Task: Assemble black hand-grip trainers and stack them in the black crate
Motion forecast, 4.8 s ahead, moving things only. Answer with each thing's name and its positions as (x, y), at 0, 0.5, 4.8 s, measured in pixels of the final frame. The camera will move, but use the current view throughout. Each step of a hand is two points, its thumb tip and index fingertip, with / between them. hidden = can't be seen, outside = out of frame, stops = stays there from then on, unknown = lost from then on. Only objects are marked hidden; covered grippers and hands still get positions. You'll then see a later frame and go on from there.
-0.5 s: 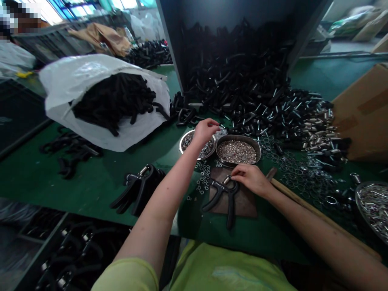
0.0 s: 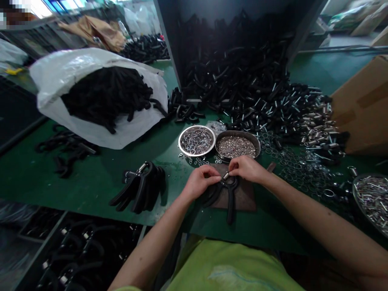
stack of black hand-grip trainers: (141, 186) (141, 186) (103, 228)
left hand: (222, 178)/(220, 177) (228, 187)/(227, 185) (121, 233)/(117, 221)
right hand: (230, 174)/(230, 173) (263, 182)/(261, 173) (97, 263)/(99, 205)

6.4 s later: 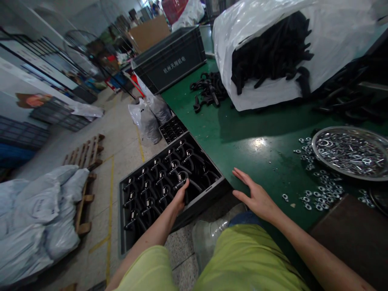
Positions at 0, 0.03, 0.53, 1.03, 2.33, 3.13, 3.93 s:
stack of black hand-grip trainers: (188, 179) (188, 180) (182, 172) hidden hidden hidden hidden
black slotted grip handle: hidden hidden hidden (205, 150) (304, 153) (311, 168) outside
left hand: (190, 180)/(196, 183) (190, 180)/(196, 183) (186, 170)/(182, 169) (212, 150)/(210, 148) (326, 162)/(316, 160) (319, 172)/(319, 166) outside
right hand: (235, 192)/(234, 169) (235, 192)/(234, 169) (239, 198)/(236, 176) (290, 230)/(278, 198) unknown

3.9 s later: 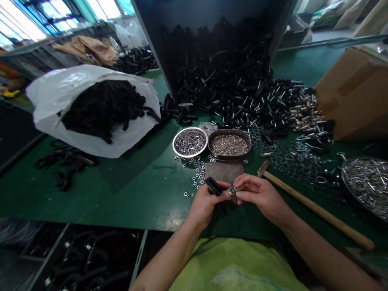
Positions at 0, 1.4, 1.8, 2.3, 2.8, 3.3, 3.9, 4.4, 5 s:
black slotted grip handle: (215, 192) (232, 202) (227, 194) (233, 191) (225, 192) (222, 189) (224, 188) (220, 188) (218, 179)
small steel coil spring: (232, 191) (241, 183) (233, 171) (231, 171) (229, 171) (216, 168) (215, 167) (211, 168) (218, 162)
adjusting screw with black knob: hidden hidden hidden hidden (245, 127) (251, 125) (233, 178) (229, 178) hidden
left hand: (232, 193)/(229, 187) (244, 195)/(239, 199) (224, 173)/(237, 187) (242, 187)/(242, 195) (219, 172)/(234, 185) (216, 171)/(221, 177) (222, 173)/(224, 175) (217, 174)/(219, 177) (228, 184)/(214, 171)
right hand: (237, 195)/(237, 190) (255, 151)/(254, 152) (243, 168)/(241, 172) (239, 176)/(233, 183) (244, 130)/(242, 127) (249, 131)/(246, 125) (229, 174)/(234, 185) (230, 177)/(223, 172) (220, 170)/(221, 182)

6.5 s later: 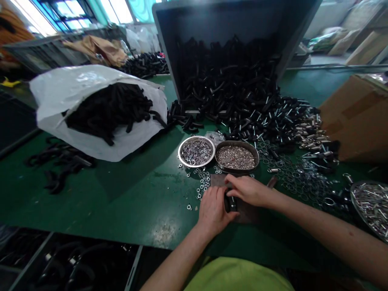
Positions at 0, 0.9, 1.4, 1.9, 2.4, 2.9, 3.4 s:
wooden-handled hammer: (272, 184) (272, 184) (272, 184) (272, 184) (304, 214) (302, 214) (311, 214)
black slotted grip handle: (230, 204) (222, 192) (226, 202) (233, 204) (231, 204) (231, 203) (228, 197)
small steel coil spring: hidden (235, 184) (226, 177) (238, 192) (241, 194) (240, 193) (235, 185)
left hand: (235, 214)/(228, 191) (234, 197)/(224, 182) (215, 181)/(227, 185) (241, 216)/(237, 192) (237, 217)/(230, 195) (237, 217)/(230, 195) (239, 208)/(225, 190)
right hand: (228, 191)/(226, 187) (214, 135)/(212, 135) (232, 187)/(234, 190) (240, 193)/(240, 197) (294, 208)/(289, 202) (282, 212)/(267, 198) (299, 213)/(295, 196)

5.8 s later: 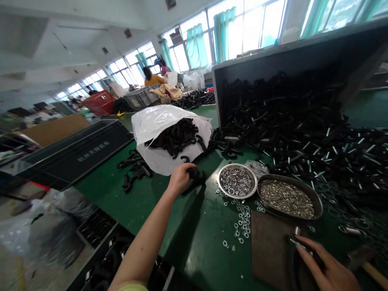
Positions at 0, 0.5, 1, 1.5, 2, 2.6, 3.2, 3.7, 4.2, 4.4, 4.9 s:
black slotted grip handle: (297, 260) outside (317, 290) outside outside outside outside (298, 290) stops
small steel coil spring: (297, 231) (303, 242) (311, 255) (321, 275) (333, 283) (298, 265) (299, 269) (285, 243) stops
black hooked grip handle: (194, 175) (262, 277) (272, 256) (292, 280) (294, 282) (279, 270) (284, 279) (269, 265) stops
left hand: (187, 175)/(197, 168) (264, 243)/(268, 242) (280, 270)/(270, 261) outside/(305, 271) outside/(307, 274) outside/(285, 235) outside/(293, 252) (241, 192)/(241, 190) (237, 185)/(237, 184) (236, 181)/(236, 179) (269, 239)/(265, 240)
right hand: (305, 254)/(297, 242) (314, 262)/(311, 261) (318, 264)/(307, 258) outside outside (322, 284)/(304, 275) (297, 270)/(296, 275) (258, 196)/(255, 198) (240, 188)/(241, 186) (247, 184)/(245, 184) (286, 229)/(286, 233)

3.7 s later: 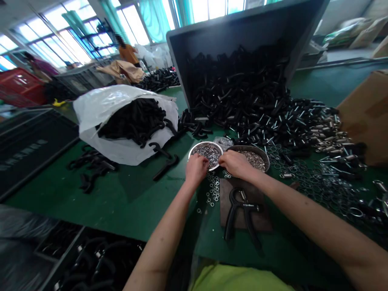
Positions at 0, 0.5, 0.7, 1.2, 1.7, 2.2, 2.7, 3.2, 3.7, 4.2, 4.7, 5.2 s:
wooden-handled hammer: (295, 186) (295, 186) (295, 186) (295, 186) (295, 186) (319, 226) (307, 243) (349, 239) (287, 189) stops
black slotted grip handle: (251, 224) (251, 224) (251, 224) (251, 224) (251, 224) (252, 225) (250, 226) (227, 200) (229, 208) stops
black hooked grip handle: (232, 214) (232, 214) (232, 214) (232, 214) (232, 214) (234, 207) (232, 206) (244, 213) (248, 216) stops
left hand: (209, 164)/(210, 163) (206, 160)/(206, 159) (205, 156)/(205, 155) (230, 195)/(227, 197) (242, 204)/(243, 203) (240, 213)/(245, 203) (237, 217)/(234, 194) (244, 215)/(242, 204) (232, 182)/(233, 177) (219, 141)/(218, 140) (220, 140)/(221, 138) (229, 185)/(227, 185)
right hand: (222, 165)/(221, 167) (209, 162)/(210, 160) (213, 156)/(212, 157) (243, 185)/(244, 188) (259, 193)/(255, 187) (297, 207)/(288, 195) (277, 223)/(262, 206) (299, 206)/(294, 195) (231, 144)/(229, 145) (221, 140)/(222, 140) (248, 155)/(245, 154) (248, 189)/(248, 189)

